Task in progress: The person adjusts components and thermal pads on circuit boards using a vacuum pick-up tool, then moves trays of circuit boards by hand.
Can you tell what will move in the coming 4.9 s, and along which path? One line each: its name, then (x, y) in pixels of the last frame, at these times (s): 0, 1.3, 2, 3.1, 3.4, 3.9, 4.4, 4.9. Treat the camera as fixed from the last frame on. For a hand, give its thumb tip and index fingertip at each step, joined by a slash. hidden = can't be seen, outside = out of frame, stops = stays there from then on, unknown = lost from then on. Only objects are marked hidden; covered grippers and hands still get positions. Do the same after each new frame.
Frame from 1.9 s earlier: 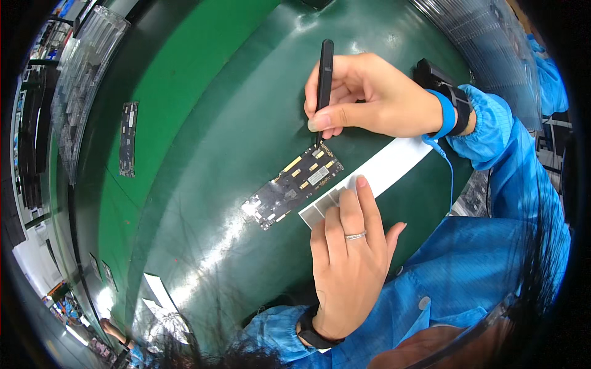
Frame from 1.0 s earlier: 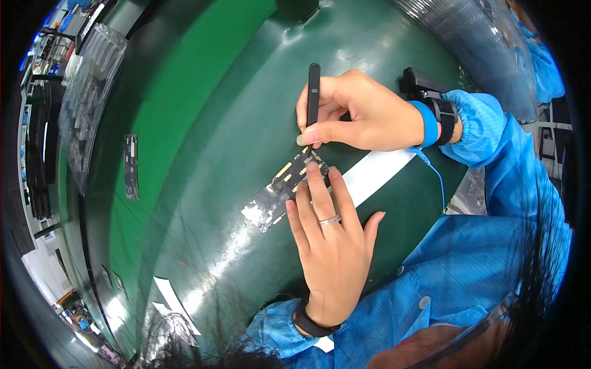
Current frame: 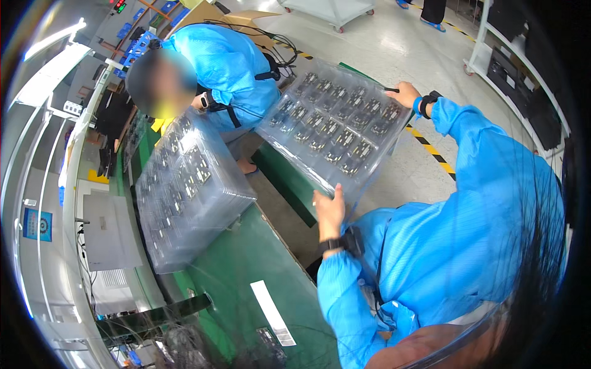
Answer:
black tweezer-like pick-up tool: (392, 89) hidden (177, 358) (265, 269) (376, 115) (383, 86) (389, 81) (394, 69)
black circuit board: hidden hidden hidden (215, 309) (219, 325) (239, 332) (259, 339) (259, 339)
empty clear plastic tray: (334, 127) (255, 324) outside (212, 367) stops
clear tray of circuit boards: hidden hidden hidden (212, 302) (321, 144) (332, 126) (329, 129) (330, 134)
left hand: (339, 185)/(319, 188) (353, 347)/(348, 333) outside (220, 317)/(207, 316) (226, 334)/(224, 332) (262, 307)/(247, 304) (341, 169)/(324, 182) (335, 169)/(326, 175)
right hand: (386, 94)/(395, 93) (232, 258)/(226, 209) outside/(187, 360) (280, 287)/(276, 273) (363, 130)/(367, 129) (380, 98)/(388, 93) (386, 92)/(393, 92) (391, 79)/(394, 81)

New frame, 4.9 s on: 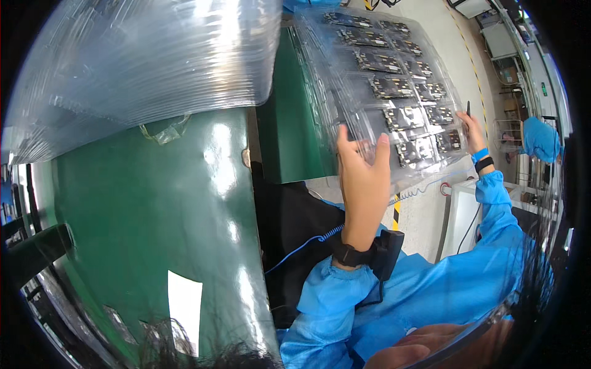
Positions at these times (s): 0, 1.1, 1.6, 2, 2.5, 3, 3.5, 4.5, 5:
black tweezer-like pick-up tool: (468, 110) (474, 107) (385, 155) (280, 205) (335, 221) (297, 148) (263, 105) (214, 75) (233, 100)
black circuit board: (120, 325) (120, 325) (120, 325) (120, 325) (120, 325) (120, 325) (206, 135) (212, 133) (212, 133)
white strip of gray thermal pads: (185, 312) (185, 312) (185, 312) (185, 312) (185, 312) (185, 312) (251, 98) (248, 97) (250, 104)
clear tray of circuit boards: (388, 92) (377, 99) (307, 112) (278, 260) (257, 292) (245, 279) stops
left hand: (384, 140)/(348, 132) (365, 165)/(327, 144) (357, 180)/(317, 196) (325, 307)/(317, 308) (302, 322)/(291, 332) (235, 149)/(210, 155) (222, 144)/(203, 140) (290, 111)/(254, 113) (299, 113)/(265, 112)
right hand: (458, 112)/(456, 116) (445, 100)/(441, 102) (349, 58)/(340, 59) (289, 215)/(281, 201) (348, 220)/(346, 237) (313, 141)/(300, 166) (274, 102)/(255, 108) (220, 92)/(210, 94) (244, 112)/(235, 112)

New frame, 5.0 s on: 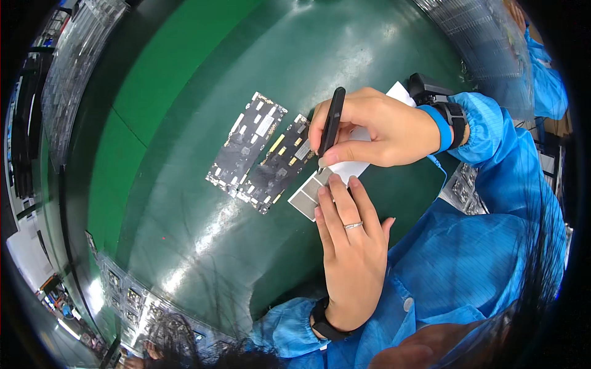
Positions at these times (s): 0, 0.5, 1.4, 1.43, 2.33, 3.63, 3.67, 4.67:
black tweezer-like pick-up tool: (331, 125) (331, 87) (315, 84) (315, 85) (316, 81) (331, 124) (332, 122) (272, 96)
white strip of gray thermal pads: (347, 159) (347, 160) (364, 156) (364, 156) (364, 156) (343, 172) (343, 173) (355, 174)
left hand: (384, 222)/(352, 185) (383, 221)/(352, 183) (369, 197)/(326, 159) (369, 198)/(326, 159) (367, 199)/(328, 158) (390, 226)/(363, 183) (390, 226)/(364, 183) (388, 220)/(354, 179)
right hand: (328, 165)/(316, 146) (324, 131)/(313, 120) (313, 123)/(311, 115) (313, 124)/(311, 115) (315, 122)/(308, 110) (329, 160)/(318, 145) (330, 159)/(318, 145) (274, 138)/(267, 126)

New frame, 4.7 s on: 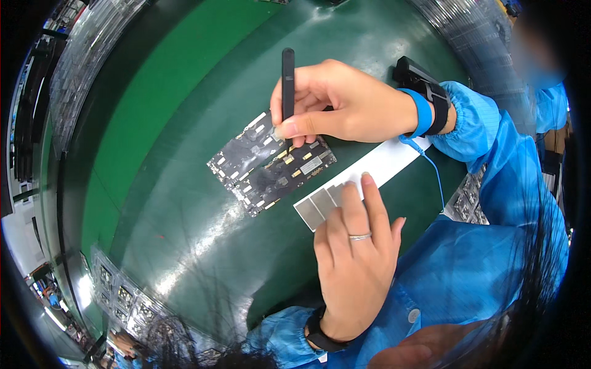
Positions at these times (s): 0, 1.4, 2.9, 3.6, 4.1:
black tweezer-like pick-up tool: (288, 94) (341, 42) (320, 87) (298, 106) (295, 70)
white strip of gray thermal pads: (362, 178) (387, 172) (331, 151) (319, 148) (320, 147)
left hand: (391, 227)/(361, 183) (223, 187)/(209, 176) (368, 214)/(335, 169) (370, 204)/(335, 155) (370, 203)/(334, 153)
right hand: (287, 135)/(280, 123) (309, 58)/(297, 55) (318, 123)/(298, 111) (299, 135)/(290, 124) (289, 103)/(281, 100)

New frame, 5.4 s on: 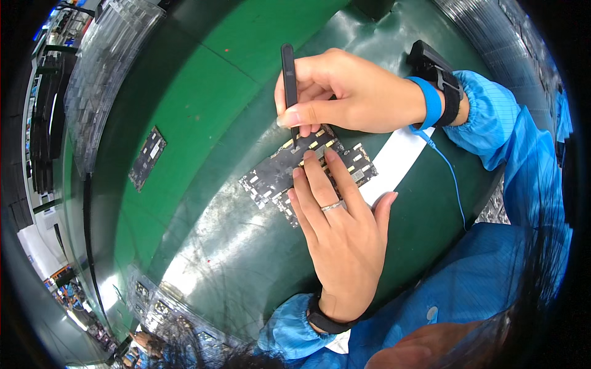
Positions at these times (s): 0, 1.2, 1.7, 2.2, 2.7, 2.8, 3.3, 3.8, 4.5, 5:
black tweezer-like pick-up tool: (290, 90) (376, 126) (387, 115) (364, 34) (362, 37) (361, 39) (397, 92) (371, 110) (361, 48) (362, 38)
black circuit board: (286, 167) (307, 140) (307, 140) (307, 140) (313, 131) (316, 130) (307, 119) (307, 119) (319, 108) (324, 96)
white strip of gray thermal pads: (386, 170) (389, 166) (396, 161) (409, 141) (420, 127) (420, 127) (391, 149) (377, 159) (398, 125) (398, 125)
left hand: (384, 192)/(328, 158) (435, 222)/(416, 176) (442, 215)/(425, 170) (452, 196)/(428, 151) (420, 152)/(374, 111) (422, 150)/(374, 109) (457, 195)/(426, 146) (437, 194)/(411, 149) (403, 148)/(361, 108) (413, 135)/(370, 94)
right hand: (289, 126)/(288, 117) (380, 159)/(371, 147) (394, 152)/(383, 141) (366, 54)/(358, 54) (358, 60)/(352, 59) (359, 63)/(353, 61) (397, 119)/(382, 109) (376, 136)/(365, 127) (351, 65)/(345, 65) (358, 57)/(354, 58)

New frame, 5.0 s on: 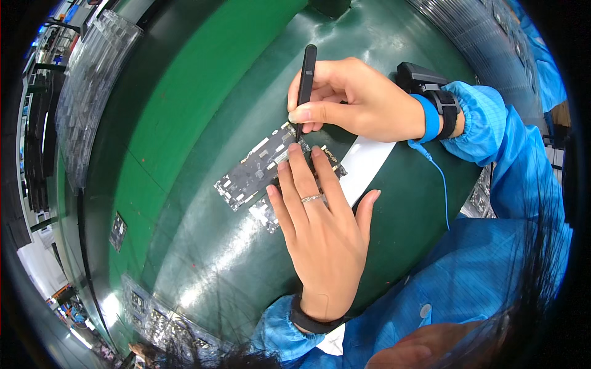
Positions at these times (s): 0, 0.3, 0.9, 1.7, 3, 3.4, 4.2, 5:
black tweezer-like pick-up tool: (305, 89) (311, 58) (326, 70) (308, 61) (317, 118) (307, 98) (277, 37) (279, 35)
black circuit board: (299, 189) (299, 189) (299, 189) (251, 125) (250, 120) (250, 120) (254, 119) (261, 111)
black circuit board: (260, 168) (255, 162) (161, 113) (141, 138) stops
white strip of gray thermal pads: (359, 169) (359, 169) (359, 169) (330, 135) (331, 155) (330, 158) (375, 122) (375, 122)
left hand: (368, 191)/(315, 155) (356, 188)/(305, 150) (237, 152)/(191, 130) (388, 186)/(356, 151) (392, 192)/(360, 153) (391, 197)/(360, 156) (359, 151)/(299, 106) (363, 144)/(302, 100)
right hand: (297, 119)/(296, 115) (303, 71)/(292, 66) (309, 96)/(304, 90) (298, 79)/(282, 73) (314, 150)/(310, 139) (300, 128)/(297, 122) (271, 65)/(274, 62) (279, 66)/(279, 61)

